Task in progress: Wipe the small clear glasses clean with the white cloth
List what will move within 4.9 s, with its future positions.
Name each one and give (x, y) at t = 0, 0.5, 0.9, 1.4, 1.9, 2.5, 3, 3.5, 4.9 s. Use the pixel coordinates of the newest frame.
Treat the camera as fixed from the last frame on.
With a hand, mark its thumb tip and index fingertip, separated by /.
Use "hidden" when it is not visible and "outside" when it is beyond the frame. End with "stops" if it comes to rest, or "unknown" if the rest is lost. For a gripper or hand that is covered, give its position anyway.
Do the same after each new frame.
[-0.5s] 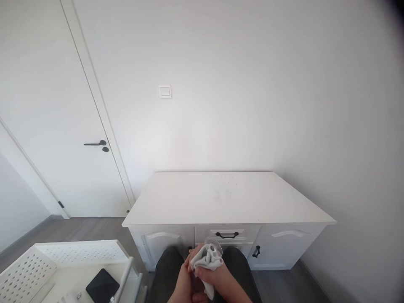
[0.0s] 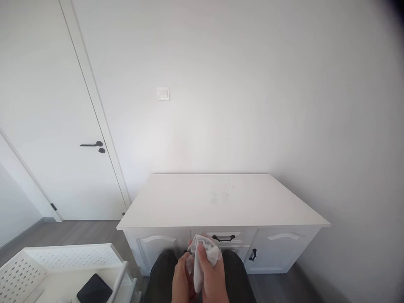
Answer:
white cloth: (203, 257) (204, 254) (198, 263) (204, 266) (235, 211) (235, 211) (248, 203) stops
clear stemmed glass: (192, 262) (189, 258) (191, 243) (199, 258) (231, 215) (231, 205) (231, 198) stops
left hand: (189, 253)/(191, 261) (178, 247)/(183, 249) (176, 237)/(180, 240) (205, 256)/(203, 241) outside (196, 280)/(184, 289) (181, 214)/(184, 212) (191, 207)/(192, 201) (193, 203)/(195, 199)
right hand: (197, 250)/(197, 244) (205, 245)/(195, 247) (188, 257)/(184, 258) (206, 262)/(202, 264) (230, 207)/(231, 212) (230, 210)/(233, 208) (247, 203)/(248, 197) (246, 206)/(247, 204) (247, 206)/(248, 204)

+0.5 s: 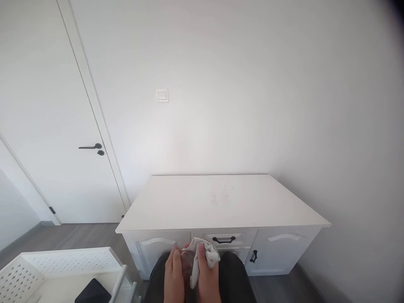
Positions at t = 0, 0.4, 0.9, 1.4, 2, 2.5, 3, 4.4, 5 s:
white cloth: (203, 256) (197, 265) (203, 268) (234, 212) (235, 211) (247, 203) stops
clear stemmed glass: (188, 260) (190, 244) (199, 259) (230, 216) (231, 206) (230, 198) stops
left hand: (177, 249)/(182, 251) (175, 239)/(179, 242) (204, 257)/(202, 243) outside (195, 282)/(184, 291) (180, 215)/(183, 213) (190, 208)/(191, 203) (192, 204)/(195, 200) (210, 208)/(209, 199)
right hand: (204, 247)/(194, 249) (187, 259)/(183, 260) (205, 264)/(201, 266) (230, 207)/(230, 213) (230, 211)/(232, 209) (246, 203)/(247, 197) (246, 207)/(247, 205) stops

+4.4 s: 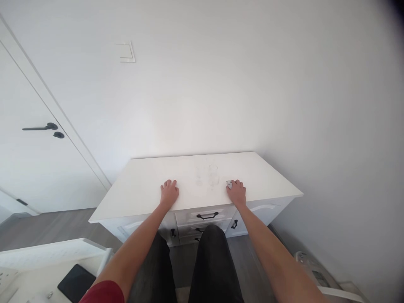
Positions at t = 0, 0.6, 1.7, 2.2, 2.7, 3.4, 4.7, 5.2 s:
clear stemmed glass: (214, 180) (214, 180) (214, 180) (214, 180) (214, 180) (214, 180) (214, 179) (189, 176)
small clear glass: (199, 178) (199, 178) (182, 173) (146, 175) (147, 179) stops
small clear glass: (213, 170) (213, 170) (213, 170) (213, 170) (213, 170) (213, 170) (213, 167) (187, 167)
left hand: (175, 188)/(177, 184) (193, 191)/(192, 181) (183, 183)/(185, 177) (148, 185)/(152, 178) (146, 187)/(145, 182) (209, 192)/(211, 187) (214, 189)/(219, 184) (192, 188)/(196, 182)

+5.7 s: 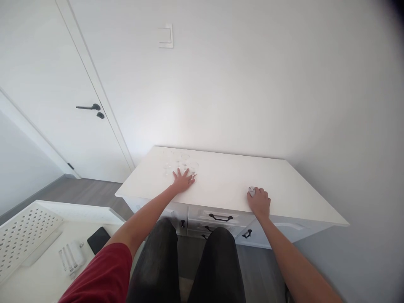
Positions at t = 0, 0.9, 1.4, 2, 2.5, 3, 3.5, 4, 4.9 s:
white cloth: (252, 191) (252, 191) (252, 192) (250, 193) (199, 218) (186, 216) (185, 212) (189, 231) (201, 212)
clear stemmed glass: (188, 170) (186, 173) (187, 174) (184, 207) (180, 212) (173, 202) (174, 198) (176, 210) (189, 214)
left hand: (194, 180)/(195, 175) (187, 185)/(188, 181) (192, 178)/(188, 174) (193, 206)/(189, 203) (191, 211)/(185, 209) (183, 199)/(179, 200) (185, 201)/(179, 199) (186, 215)/(182, 209) (185, 224)/(186, 213)
right hand: (251, 193)/(252, 192) (251, 193)/(252, 192) (251, 192)/(252, 192) (248, 189)/(249, 189) (216, 207)/(207, 207) (190, 231)/(190, 219) (189, 217)/(194, 207) (193, 220)/(193, 208) (205, 215)/(206, 212)

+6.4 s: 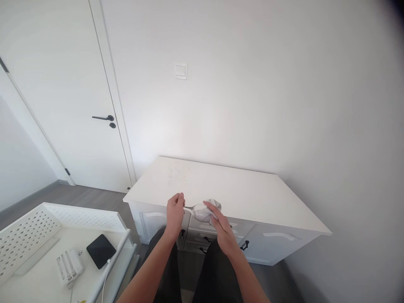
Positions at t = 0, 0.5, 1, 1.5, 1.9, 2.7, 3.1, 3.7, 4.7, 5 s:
white cloth: (208, 210) (210, 205) (210, 200) (234, 198) (207, 213) (211, 244) (214, 240) (209, 236) (229, 222) (203, 233)
clear stemmed glass: (198, 211) (199, 207) (198, 202) (201, 208) (197, 215) (202, 239) (204, 242) (200, 238) (201, 217) (204, 227)
left hand: (186, 193)/(183, 206) (185, 190)/(181, 203) (184, 189)/(184, 201) (197, 216)/(192, 228) (191, 222)/(186, 232) (190, 239)/(189, 244) (196, 249)/(187, 256) (189, 237)/(187, 243) (189, 225)/(188, 231) (189, 234)/(190, 241)
right hand: (213, 213)/(206, 203) (212, 209)/(204, 202) (206, 210)/(202, 200) (235, 199)/(236, 199) (225, 218)/(218, 226) (209, 237)/(207, 234) (212, 243)/(205, 243) (203, 231)/(198, 236) (219, 213)/(217, 198) (208, 226)/(207, 206)

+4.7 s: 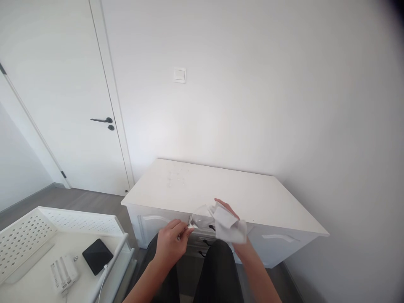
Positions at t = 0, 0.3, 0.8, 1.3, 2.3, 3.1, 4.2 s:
white cloth: (229, 224) (202, 235) (206, 236) (209, 227) (222, 223) (225, 231) (204, 223)
clear stemmed glass: (200, 219) (203, 229) (204, 224) (208, 217) (210, 223) (206, 223) (202, 223)
left hand: (189, 227)/(187, 233) (188, 236)/(189, 243) (196, 228)/(188, 240) (208, 230)/(203, 246) (204, 232)/(203, 248) (202, 234)/(201, 250) (201, 235)/(201, 252)
right hand: (219, 215)/(216, 200) (207, 228)/(207, 208) (212, 231)/(204, 212) (208, 205)/(209, 201) (217, 194)/(208, 207) (232, 228)/(225, 218) (223, 236)/(217, 223)

